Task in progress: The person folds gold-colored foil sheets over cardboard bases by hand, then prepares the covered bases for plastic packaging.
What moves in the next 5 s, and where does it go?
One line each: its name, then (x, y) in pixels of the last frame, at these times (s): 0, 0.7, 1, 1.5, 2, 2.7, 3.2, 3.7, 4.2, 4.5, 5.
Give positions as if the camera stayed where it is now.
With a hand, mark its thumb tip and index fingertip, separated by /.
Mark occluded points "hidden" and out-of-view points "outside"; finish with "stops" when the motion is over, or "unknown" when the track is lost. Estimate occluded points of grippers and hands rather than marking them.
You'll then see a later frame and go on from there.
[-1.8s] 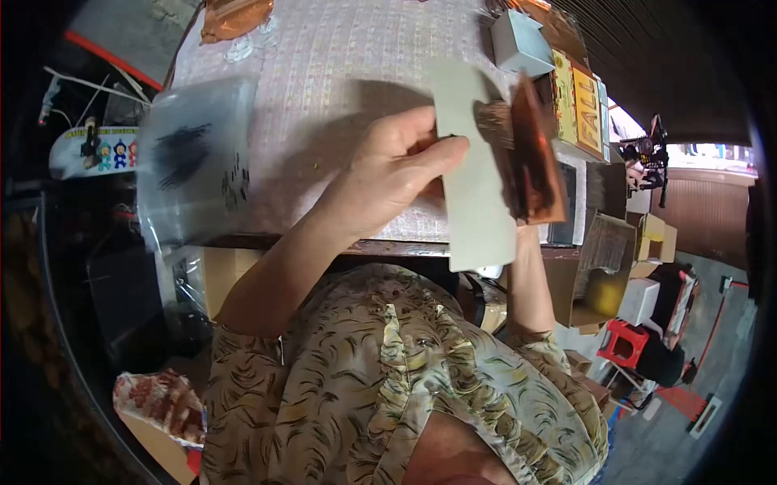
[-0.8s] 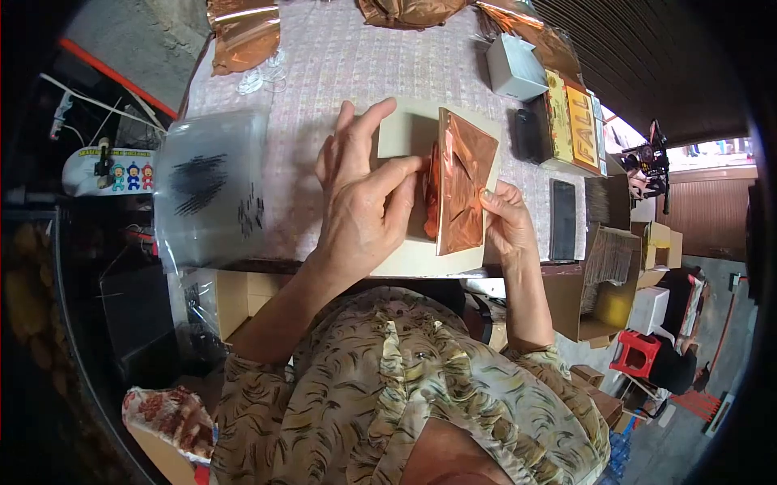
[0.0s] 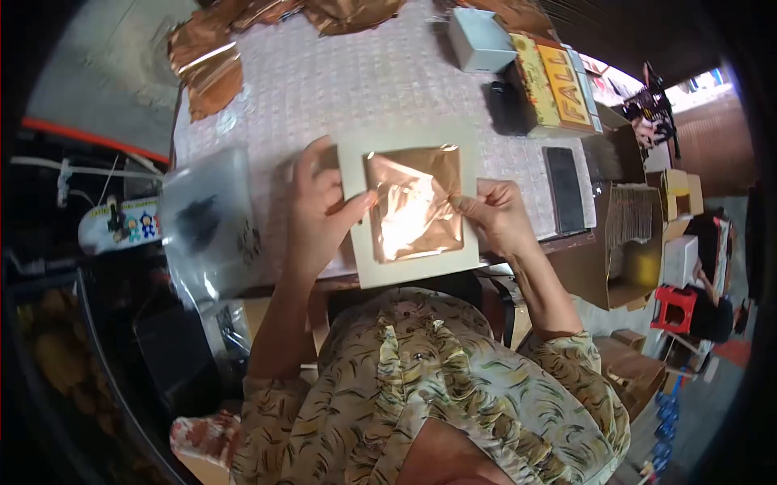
cream cardboard backing card: (410, 204) (431, 229) (432, 227) (423, 218) (440, 173) (447, 176) (460, 190) (445, 198) (443, 198) (437, 183) (438, 182)
folded copper-gold foil: (415, 202) (436, 230) (437, 225) (430, 212) (445, 168) (453, 170) (466, 186) (448, 194) (444, 193) (439, 178) (439, 178)
clear plastic bag with printed warning: (209, 222) (209, 222) (209, 222) (209, 222) (201, 234) (244, 147) (339, 159) (338, 157) (338, 164) (335, 167) (343, 180)
left hand: (370, 195)/(327, 140) (454, 108)/(456, 102) (435, 147)/(439, 136) (211, 205)/(213, 189) (216, 255)/(205, 236) (244, 139)/(233, 146) (366, 185)/(349, 168) (362, 181)/(349, 170) (350, 182)/(347, 177) (359, 192)/(350, 195) (385, 197)/(373, 201)
right hand: (453, 201)/(446, 198) (475, 227)/(467, 221) (475, 223)/(466, 214) (467, 221)/(458, 217) (482, 185)/(474, 180) (486, 184)/(478, 178) (497, 194)/(492, 193) (480, 197)/(476, 198) (476, 195)/(475, 195) (471, 182)/(471, 183) (470, 177)/(467, 179)

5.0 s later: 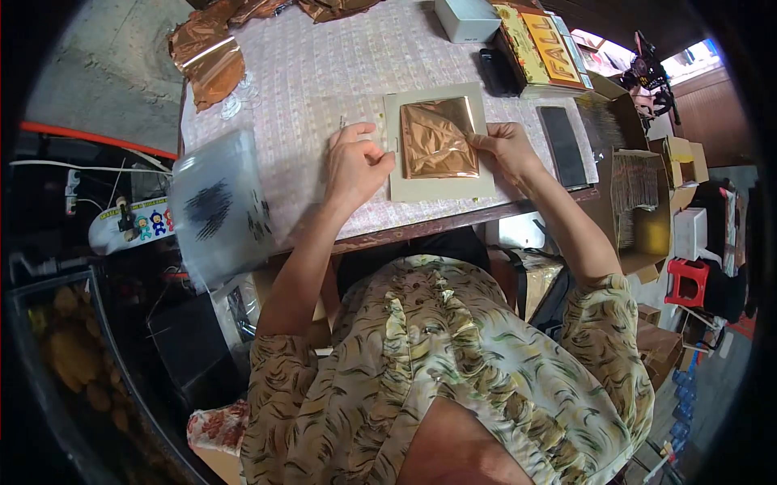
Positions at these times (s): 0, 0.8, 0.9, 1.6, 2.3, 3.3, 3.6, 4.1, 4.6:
cream cardboard backing card: (437, 143) (415, 144) (409, 145) (373, 105) (350, 118) (354, 112) (371, 107) (355, 113) (366, 110)
folded copper-gold foil: (438, 139) (416, 141) (410, 140) (380, 100) (356, 116) (362, 109) (374, 102) (356, 110) (365, 104)
clear plastic bag with printed warning: (346, 145) (341, 146) (337, 146) (317, 92) (299, 104) (318, 97) (348, 93) (345, 104) (361, 104)
left hand: (387, 159)/(376, 164) (384, 156)/(374, 164) (382, 155)/(373, 161) (320, 172)/(335, 158) (337, 116)/(364, 93) (351, 118)/(370, 92) (291, 136)/(330, 104) (330, 134)/(336, 115) (335, 152)/(346, 133)
right hand: (468, 136)/(465, 138) (444, 139)/(442, 143) (438, 139)/(439, 144) (420, 114)/(411, 107) (393, 131)/(391, 126) (394, 126)/(389, 120) (407, 119)/(399, 113) (422, 105)/(416, 101) (413, 107)/(406, 104)

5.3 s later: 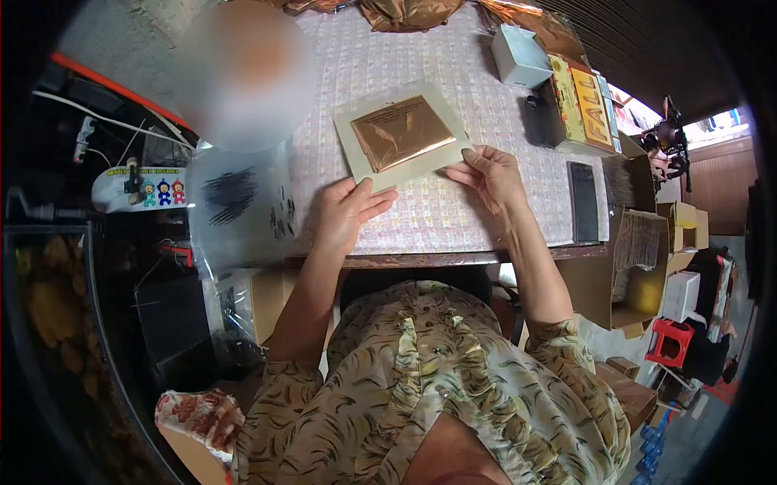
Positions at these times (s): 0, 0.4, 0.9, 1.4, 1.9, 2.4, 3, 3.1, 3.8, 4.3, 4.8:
cream cardboard backing card: (402, 136) (397, 134) (396, 132) (409, 137) (426, 149) (437, 182) (440, 189) stops
folded copper-gold foil: (403, 133) (398, 131) (394, 129) (408, 134) (429, 144) (438, 178) (439, 186) (438, 188) (444, 182) (450, 191) (447, 189)
clear plastic bag with printed warning: (399, 130) (397, 134) (396, 133) (409, 138) (427, 149) (438, 182) (442, 189) stops
left hand: (368, 179)/(380, 176) (369, 181)/(382, 183) (369, 182)/(379, 191) (397, 194)/(410, 195) (395, 219)/(401, 225) (377, 159)/(385, 129) (378, 191)/(379, 138) (379, 193)/(379, 137) (378, 181)/(379, 139) (391, 186)/(394, 154) (390, 202)/(384, 143)
right hand: (466, 150)/(457, 150) (464, 147)/(458, 155) (459, 153)/(454, 159) (452, 157)/(437, 149) (476, 168)/(465, 155) (498, 194)/(484, 178) (508, 214)/(492, 202) (509, 217)/(490, 203) (508, 213)/(503, 205) (515, 212)/(511, 204) (508, 213)/(503, 202)

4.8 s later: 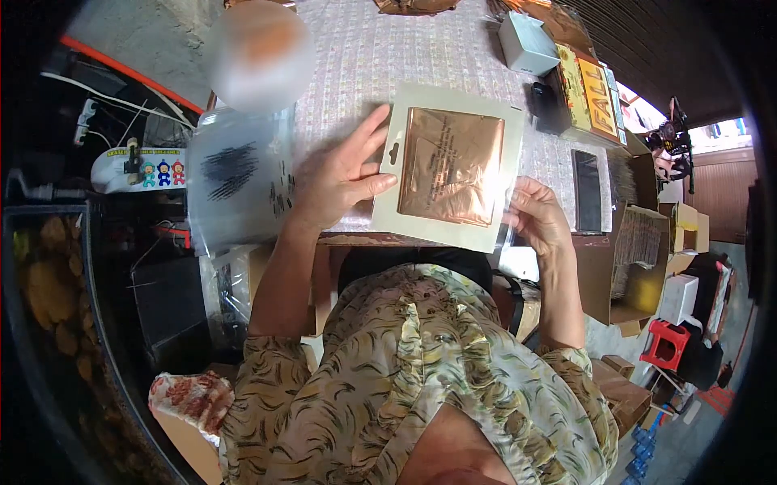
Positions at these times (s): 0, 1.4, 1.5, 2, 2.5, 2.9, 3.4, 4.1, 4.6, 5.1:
cream cardboard backing card: (449, 167) (437, 157) (438, 157) (435, 158) (391, 149) (397, 145) (398, 136) (394, 137) stops
folded copper-gold foil: (452, 166) (437, 158) (435, 159) (428, 160) (380, 148) (385, 146) (387, 137) (383, 137) stops
clear plastic bag with printed warning: (450, 167) (440, 157) (440, 157) (438, 158) (394, 150) (401, 145) (401, 137) (397, 138) (397, 138) (391, 138)
thin clear plastic straw: hidden hidden hidden hidden hidden hidden (505, 165) (461, 125) (451, 113) hidden
left hand: (393, 176)/(389, 117) (401, 162)/(415, 148) (409, 167)/(421, 149) (410, 163)/(416, 153) (352, 145)/(334, 132) (431, 161)/(414, 111) (447, 166)/(426, 121) (431, 139)/(426, 133) (442, 142)/(429, 131) (406, 121)/(399, 87)
right hand: (512, 194)/(508, 183) (477, 182)/(476, 178) (476, 181)/(474, 176) (467, 181)/(462, 179) (492, 181)/(489, 175) (522, 186)/(528, 176) (515, 183)/(516, 180) (482, 137)/(484, 131) (473, 123)/(473, 115) (445, 101)/(441, 78)

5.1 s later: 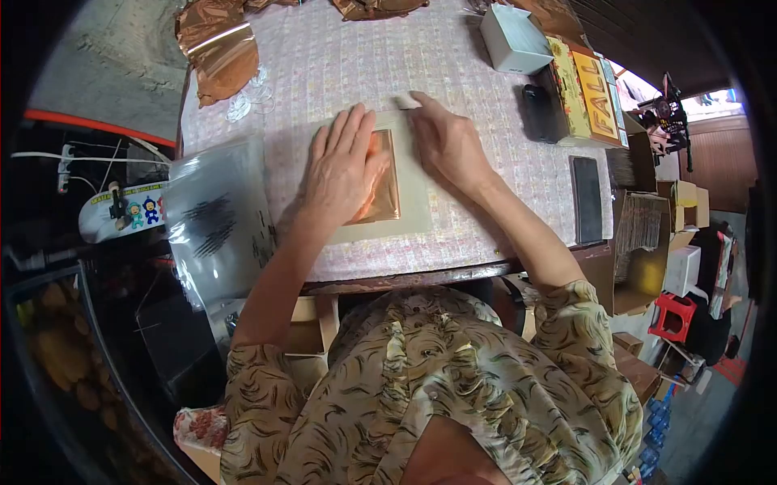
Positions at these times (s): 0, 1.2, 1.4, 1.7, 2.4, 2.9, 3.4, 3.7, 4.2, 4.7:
cream cardboard backing card: (368, 176) (413, 186) (418, 192) (421, 195) (445, 223) (457, 232) (473, 236) (453, 217) (405, 183) (405, 181)
folded copper-gold foil: (358, 177) (418, 202) (423, 210) (426, 213) (456, 240) (469, 255) (482, 259) (457, 241) (408, 193) (409, 189)
clear plastic bag with printed warning: (370, 176) (413, 181) (418, 187) (421, 190) (446, 218) (458, 228) (474, 233) (454, 214) (405, 179) (406, 177)
thin adhesive liner strip: hidden hidden hidden hidden hidden hidden (464, 165) (589, 138) (552, 245) (531, 288)
left hand: (385, 155)/(372, 115) (328, 138)/(349, 127) (332, 152)/(359, 135) (337, 157)/(361, 136) (383, 140)/(427, 142) (443, 196)/(460, 167) (464, 192)/(485, 174) (387, 169)/(416, 146) (342, 131)/(360, 119) (342, 130)/(328, 106)
right hand: (427, 124)/(420, 98) (492, 117)/(478, 118) (500, 127)/(486, 126) (507, 129)/(491, 127) (481, 167)/(489, 142) (476, 184)/(470, 160) (494, 162)/(504, 159) (658, 136)/(635, 124) (534, 321)/(531, 303) (527, 304)/(540, 294)

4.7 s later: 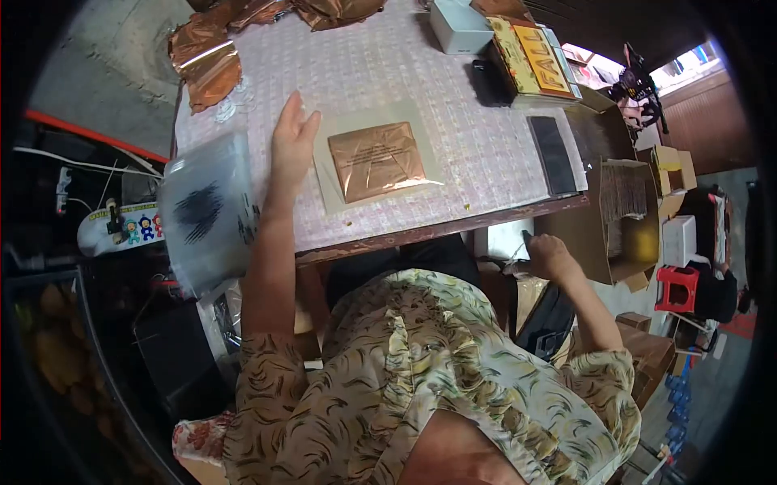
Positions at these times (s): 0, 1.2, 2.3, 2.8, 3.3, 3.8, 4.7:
thin adhesive liner strip: (515, 252) (520, 219) hidden hidden hidden hidden hidden
left hand: (312, 113)/(300, 97) (501, 249)/(499, 234) (369, 163)/(372, 137) (353, 159)/(346, 124) (321, 128)/(322, 106) (322, 126)/(330, 117) (316, 141)/(332, 122)
right hand: (513, 268)/(527, 258) (552, 217)/(513, 227) (391, 155)/(392, 114) (390, 151)/(396, 114) (404, 113)/(388, 77) (408, 111)/(401, 103) (337, 159)/(346, 119)

